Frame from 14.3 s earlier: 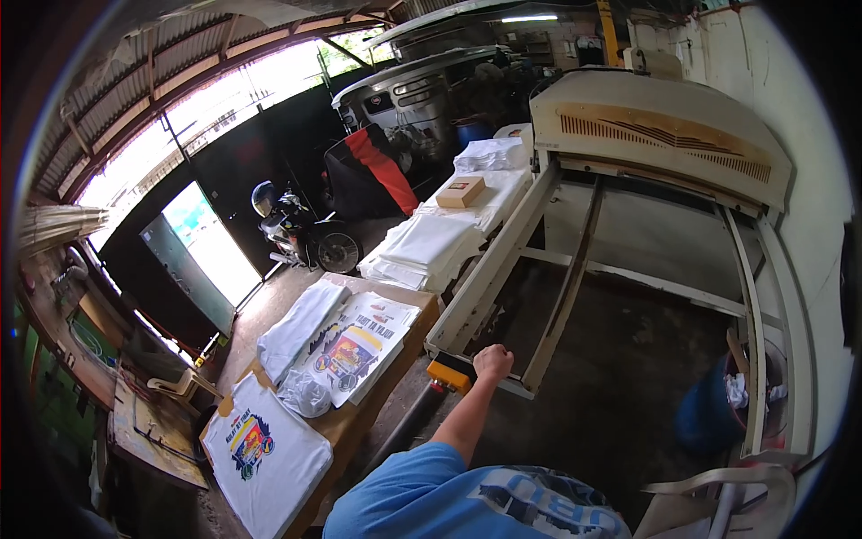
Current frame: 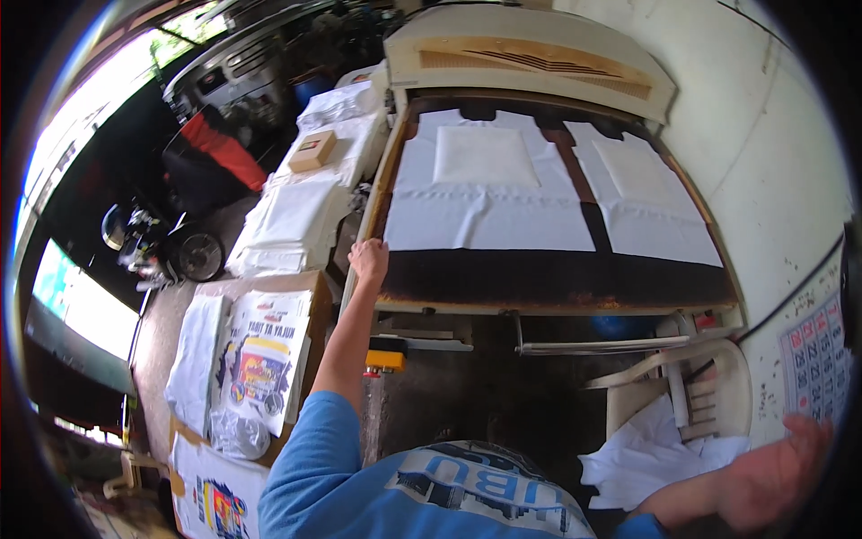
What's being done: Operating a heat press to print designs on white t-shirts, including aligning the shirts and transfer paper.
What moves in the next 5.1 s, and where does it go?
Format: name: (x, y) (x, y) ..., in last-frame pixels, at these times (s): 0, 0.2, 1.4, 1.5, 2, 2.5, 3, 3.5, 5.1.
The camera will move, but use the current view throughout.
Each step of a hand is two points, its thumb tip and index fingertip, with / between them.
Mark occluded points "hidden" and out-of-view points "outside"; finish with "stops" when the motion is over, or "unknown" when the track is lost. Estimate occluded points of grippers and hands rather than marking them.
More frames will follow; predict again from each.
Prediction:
white printed t-shirt panel: (482, 186) (491, 197) (447, 304) stops
white printed t-shirt panel: (644, 193) (644, 193) (665, 226) (660, 227) (651, 244) (616, 280) stops
white transfer paper sheet: (485, 156) (485, 156) (485, 156) (485, 156) (485, 156) (444, 256) (442, 265) (456, 348) (312, 364)
white transfer paper sheet: (641, 172) (641, 172) (641, 172) (641, 172) (641, 172) (641, 172) (615, 266) (558, 303) (305, 354)
left hand: (383, 244)/(379, 245) (391, 256)/(385, 254) (307, 500)/(304, 500) (303, 525)/(301, 524) (330, 446)/(329, 440) (379, 318)/(387, 316) (383, 318)/(373, 311) (438, 428)/(438, 418) (280, 451)/(292, 448)
right hand: (790, 488)/(815, 438) (788, 455)/(789, 415) (624, 271)/(631, 275) (624, 274)/(630, 276) (624, 285)/(624, 287) (568, 392)/(572, 392) (578, 319)/(584, 315) (505, 360)/(505, 359) (253, 356)/(256, 353)

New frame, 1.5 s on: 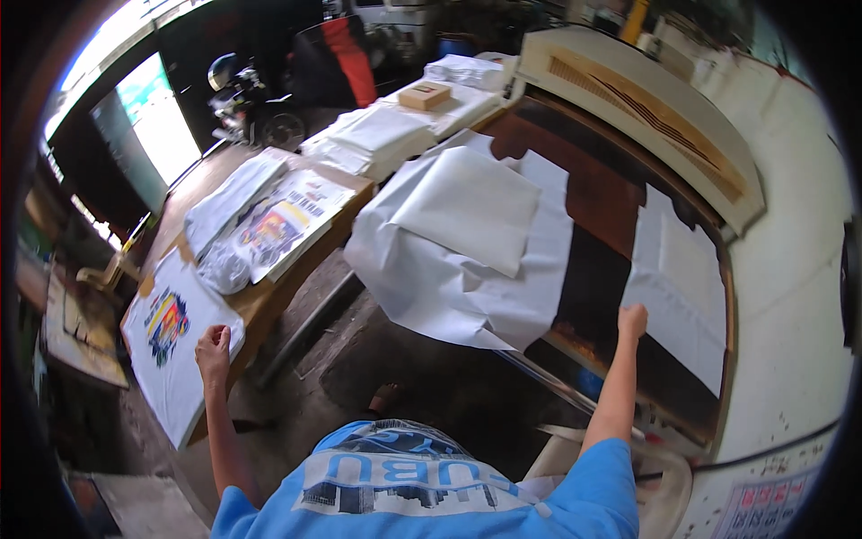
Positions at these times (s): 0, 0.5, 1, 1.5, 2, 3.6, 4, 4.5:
white printed t-shirt panel: (679, 286) (661, 290) (615, 310) stops
white transfer paper sheet: (467, 209) (467, 209) (477, 201) (471, 205) (442, 259) (321, 209) (341, 178) (398, 83)
white transfer paper sheet: (688, 265) (688, 265) (688, 265) (619, 293) (548, 281) (328, 198) (346, 172) (399, 82)
left hand: (224, 328)/(223, 329) (292, 278)/(296, 275) (396, 213)/(404, 217) (399, 210)/(395, 206) (383, 309)/(389, 305) (252, 271)/(263, 277) (236, 297)/(230, 302) (242, 291)/(225, 298)
right hand: (624, 307)/(630, 312) (616, 305)/(615, 307) (510, 350)/(514, 353) (559, 311)/(566, 311) (471, 286)/(472, 286) (290, 153)/(293, 154) (345, 110)/(346, 113) (371, 90)/(381, 89)

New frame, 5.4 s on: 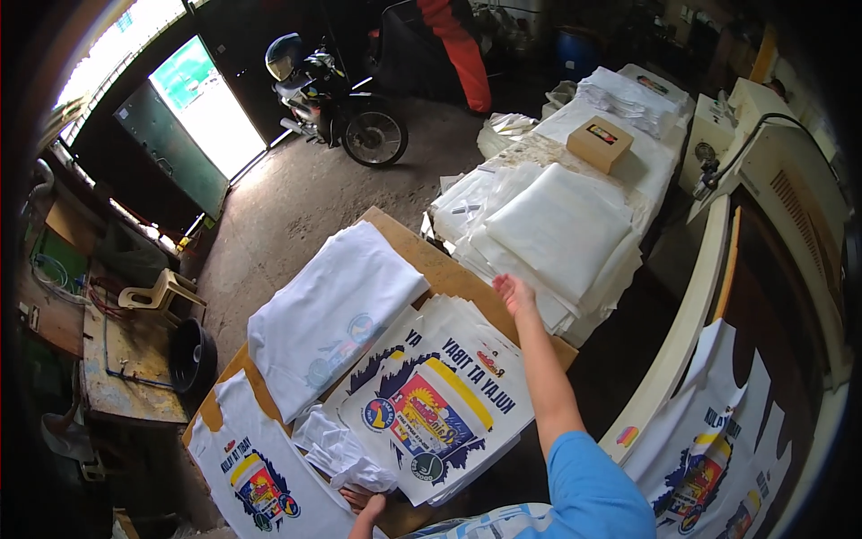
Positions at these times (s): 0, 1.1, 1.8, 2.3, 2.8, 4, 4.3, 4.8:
white printed t-shirt panel: (692, 478) (692, 478) (692, 478) (692, 478) (692, 478) (664, 499) (669, 506) (673, 525)
white printed t-shirt panel: (748, 505) (748, 505) (733, 518) (726, 520) outside (670, 482) (673, 488) (675, 511)
left hand: (360, 425)/(338, 424) (421, 521)/(418, 510) outside outside outside outside/(571, 531) (558, 538)/(560, 533) outside
right hand: (509, 274)/(505, 275) outside outside outside unknown

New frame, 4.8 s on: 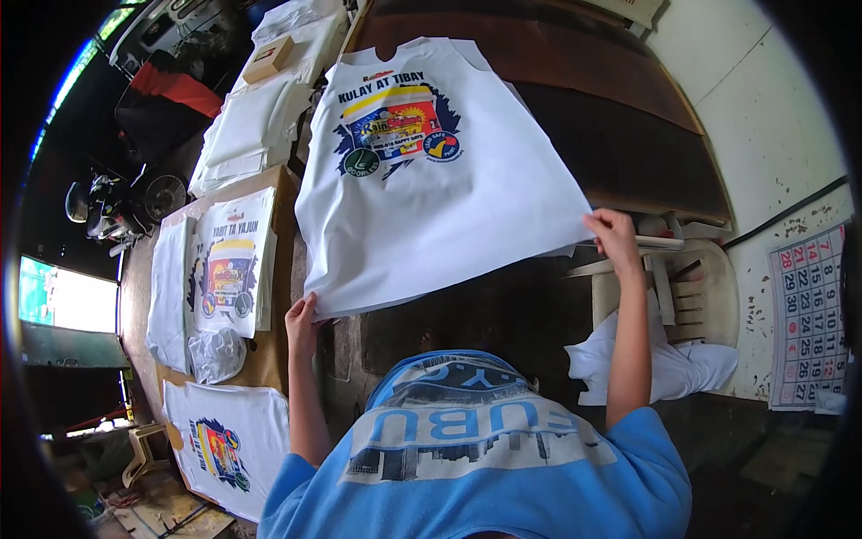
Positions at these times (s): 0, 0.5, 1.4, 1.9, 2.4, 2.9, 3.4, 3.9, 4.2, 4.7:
white printed t-shirt panel: (424, 175) (397, 176) (479, 483) outside outside outside (151, 510) outside (242, 522) (243, 519)
left hand: (312, 295)/(319, 295) (309, 300)/(311, 307) (357, 522)/(352, 515) outside outside unknown
right hand: (585, 221)/(587, 233) (565, 256)/(566, 262) (572, 332)/(581, 334) (480, 447)/(487, 438) outside (133, 515)/(121, 503) unknown

